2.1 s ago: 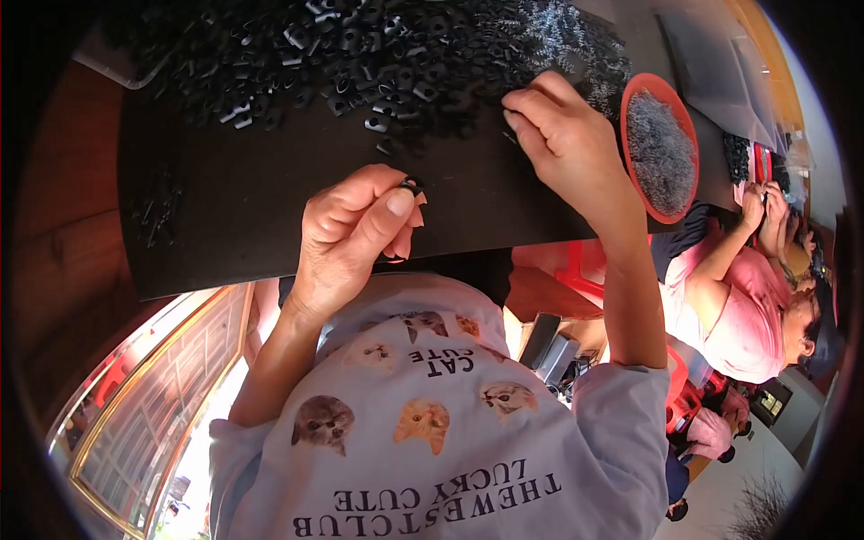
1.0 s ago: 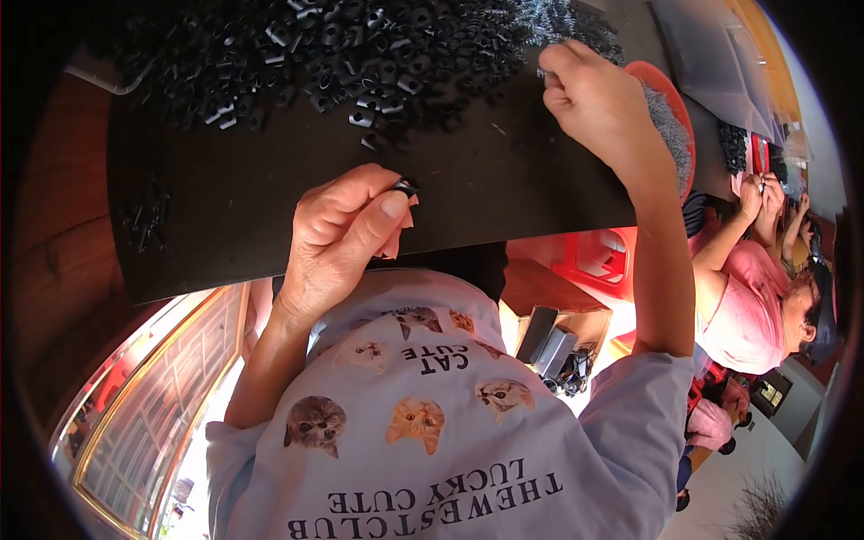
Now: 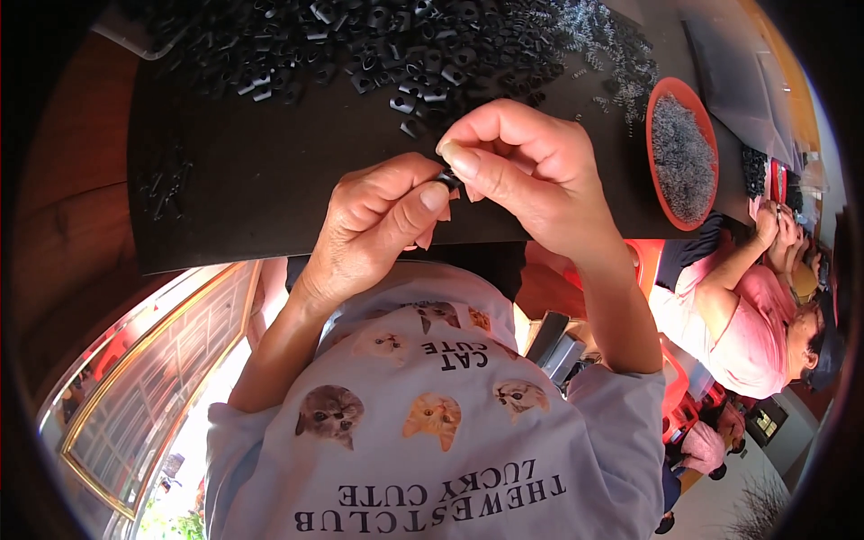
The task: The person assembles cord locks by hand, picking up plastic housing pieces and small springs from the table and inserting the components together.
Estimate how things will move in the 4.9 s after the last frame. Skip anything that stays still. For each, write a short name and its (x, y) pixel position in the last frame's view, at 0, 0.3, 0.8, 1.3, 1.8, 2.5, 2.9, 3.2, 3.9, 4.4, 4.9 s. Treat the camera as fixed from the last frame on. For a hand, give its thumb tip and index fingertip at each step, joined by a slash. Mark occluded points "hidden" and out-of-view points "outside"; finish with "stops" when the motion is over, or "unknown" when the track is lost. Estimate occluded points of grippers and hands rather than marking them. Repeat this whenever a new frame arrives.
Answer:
black plastic cord lock housing: (447, 180) (437, 175) (442, 177) (446, 175) (444, 174) (446, 177) (448, 178) (443, 167) (463, 166) hidden hidden
black plastic cord lock plunger: hidden hidden hidden (544, 97) (465, 135) (458, 167) (457, 173) (451, 153) (467, 150) hidden hidden
left hand: (443, 189)/(450, 196) (432, 180)/(447, 190) (436, 183)/(447, 194) (440, 181)/(449, 190) (434, 178)/(444, 191) (434, 180)/(451, 189) (445, 186)/(453, 193) (437, 179)/(446, 197) (424, 169)/(458, 179) (434, 182)/(458, 195) (441, 179)/(460, 195)
right hand: (456, 156)/(455, 156) (460, 192)/(446, 158) (555, 106)/(551, 93) (551, 103)/(552, 97) (484, 141)/(471, 122) (480, 160)/(472, 161) (479, 171)/(482, 183) (466, 158)/(469, 167) (466, 175)/(488, 154) unknown

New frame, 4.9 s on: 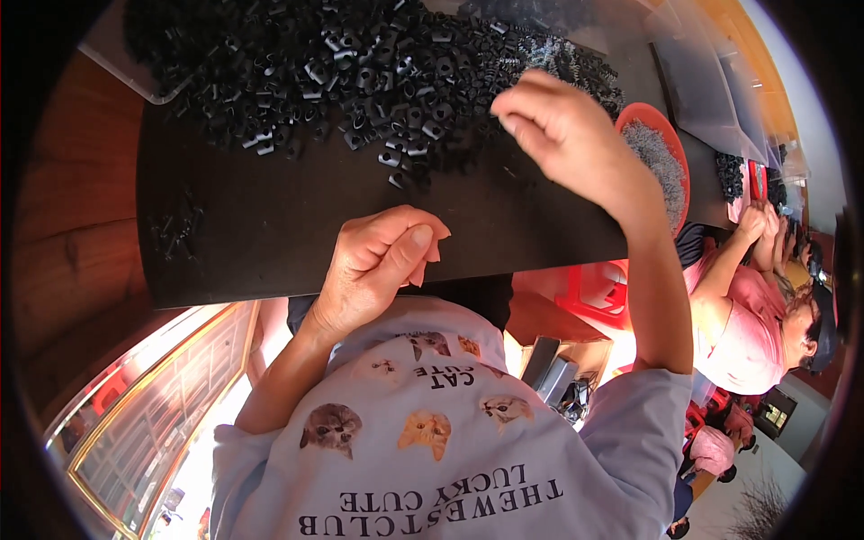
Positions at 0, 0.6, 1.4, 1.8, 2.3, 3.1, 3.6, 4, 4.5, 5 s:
black plastic cord lock housing: hidden (484, 166) (423, 220) (431, 223) (431, 226) (417, 210) (412, 209) (405, 206) (412, 212) (423, 220)
small metal spring: (546, 161) (546, 161) (546, 161) (548, 157) (513, 173) (426, 218) (417, 217) (419, 216) (421, 215) (426, 218)
right hand: (515, 119)/(509, 111) (493, 173)/(503, 163) (456, 230)/(450, 209) (553, 156)/(563, 151) (444, 202)/(454, 216) (434, 198)/(423, 172) (421, 198)/(419, 156) (408, 212)/(414, 155) (425, 223)/(422, 208) (498, 186)/(492, 174)

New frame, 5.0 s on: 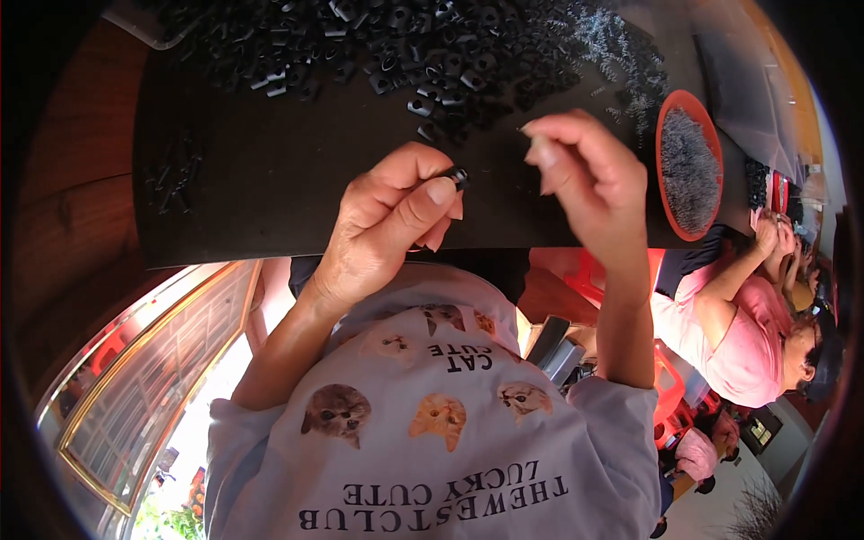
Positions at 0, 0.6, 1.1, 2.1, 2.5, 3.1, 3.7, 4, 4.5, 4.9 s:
black plastic cord lock plunger: hidden hidden hidden hidden hidden (526, 97) (512, 147) (484, 167) (465, 173) (462, 159)
right hand: (540, 149)/(535, 134) (524, 122)/(522, 97) (549, 109)/(544, 95) (533, 120)/(536, 107) (537, 121)/(544, 108) (537, 109)/(547, 106) (518, 158)/(524, 142) (499, 167)/(493, 156) (486, 172)/(489, 179) (482, 162)/(485, 173)

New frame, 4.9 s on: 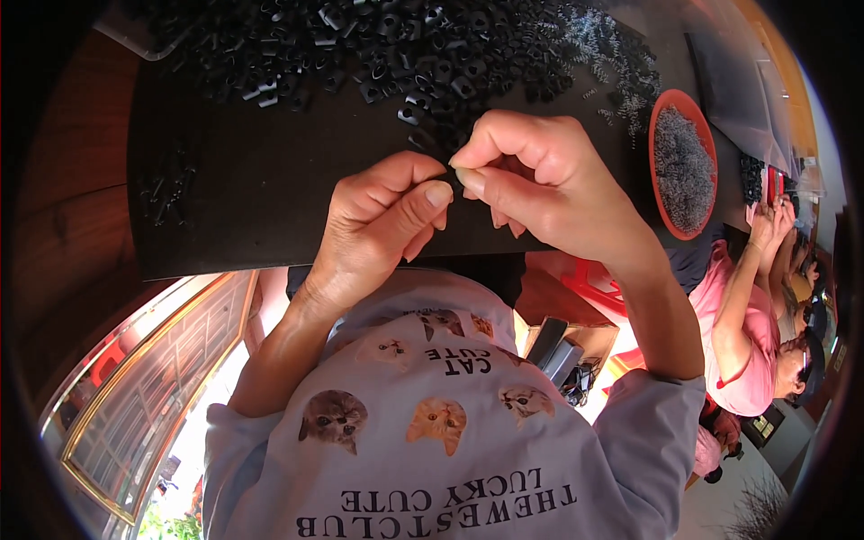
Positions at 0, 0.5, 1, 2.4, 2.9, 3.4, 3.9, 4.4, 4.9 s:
left hand: (441, 184)/(452, 191) (437, 185)/(445, 195) (434, 183)/(443, 199) (436, 177)/(448, 189) (440, 191)/(453, 198) (439, 192)/(451, 200) (435, 184)/(459, 168) (462, 202)/(464, 216) (461, 211)/(454, 225)
right hand: (474, 175)/(477, 187) (467, 176)/(468, 178) (461, 164)/(459, 155) (451, 205)/(456, 153) (455, 202)/(452, 173) (456, 202)/(460, 177) unknown

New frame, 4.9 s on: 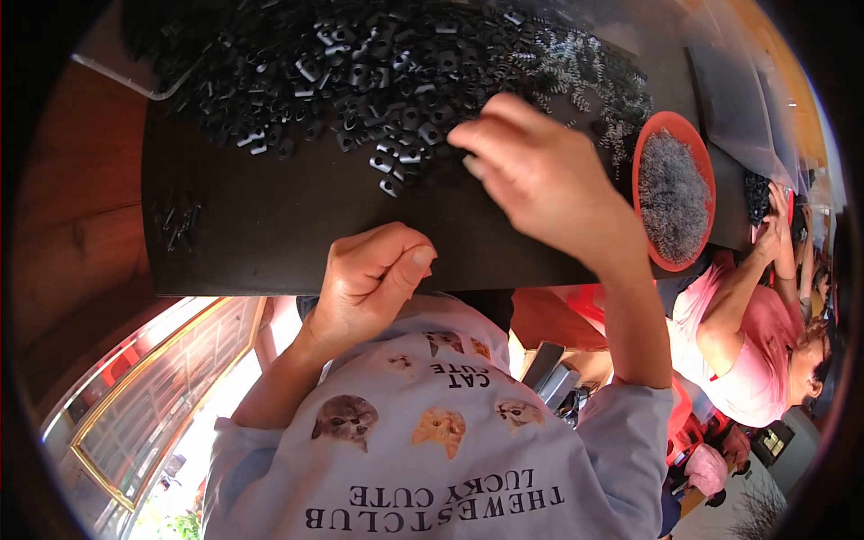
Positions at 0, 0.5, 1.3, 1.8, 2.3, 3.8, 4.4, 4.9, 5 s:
black plastic cord lock housing: (462, 153) (429, 231) (422, 232) (421, 227) (413, 225) (419, 234) (419, 236) (423, 245) (426, 244)
black plastic cord lock plunger: hidden hidden hidden hidden hidden (478, 159) (429, 229) (425, 243) (427, 243)
left hand: (428, 249)/(425, 260) (420, 239)/(426, 222) (414, 236)/(418, 254) (402, 227)/(418, 241) (391, 223)/(413, 237) (406, 237)/(416, 252) (399, 235)/(416, 247) (407, 240)/(425, 252) (411, 241)/(427, 252)
right hand: (491, 159)/(477, 144) (444, 240)/(440, 222) (577, 120)/(573, 113) (439, 216)/(440, 213) (439, 248)/(412, 226) (485, 169)/(490, 162) (445, 229)/(436, 225) (441, 245)/(441, 248) (443, 245)/(443, 248)

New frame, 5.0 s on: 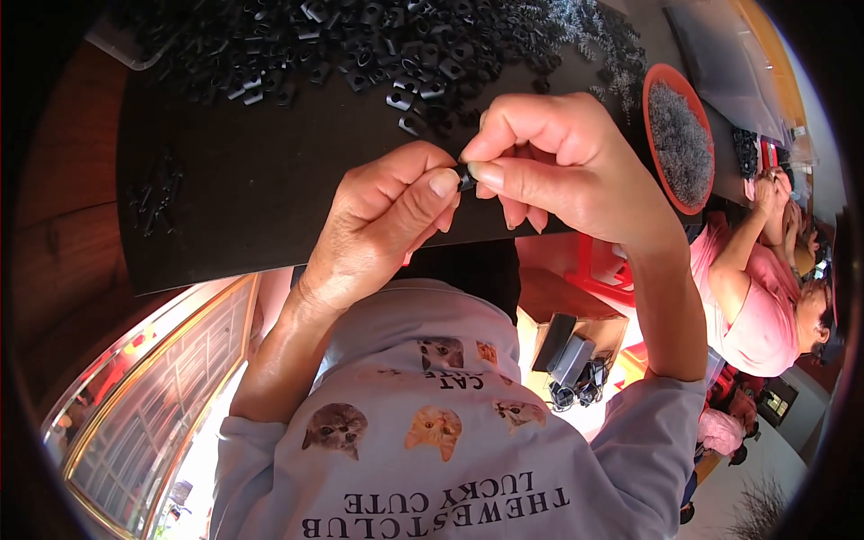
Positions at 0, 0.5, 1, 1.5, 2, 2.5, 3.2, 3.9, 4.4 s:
black plastic cord lock housing: (462, 178) (448, 152) (476, 165) hidden hidden hidden hidden hidden hidden
black plastic cord lock plunger: (468, 170) (454, 138) (481, 142) hidden hidden hidden hidden hidden hidden
black plastic cord lock housing: hidden hidden hidden hidden hidden hidden hidden (456, 81) (480, 99)
left hand: (448, 170)/(460, 192) (439, 151)/(454, 177) (427, 154)/(458, 177) (443, 182)/(450, 218) (455, 186)/(456, 211) (457, 190)/(455, 213) (459, 194)/(456, 214) (457, 191)/(464, 212) (455, 174)/(461, 197)
right hand: (489, 169)/(487, 175) (466, 143)/(464, 136) (466, 186)/(504, 156) outside (532, 20)/(516, 3) (545, 94)/(525, 80) (497, 93)/(480, 67) (481, 91)/(475, 82) (496, 111)/(491, 95)

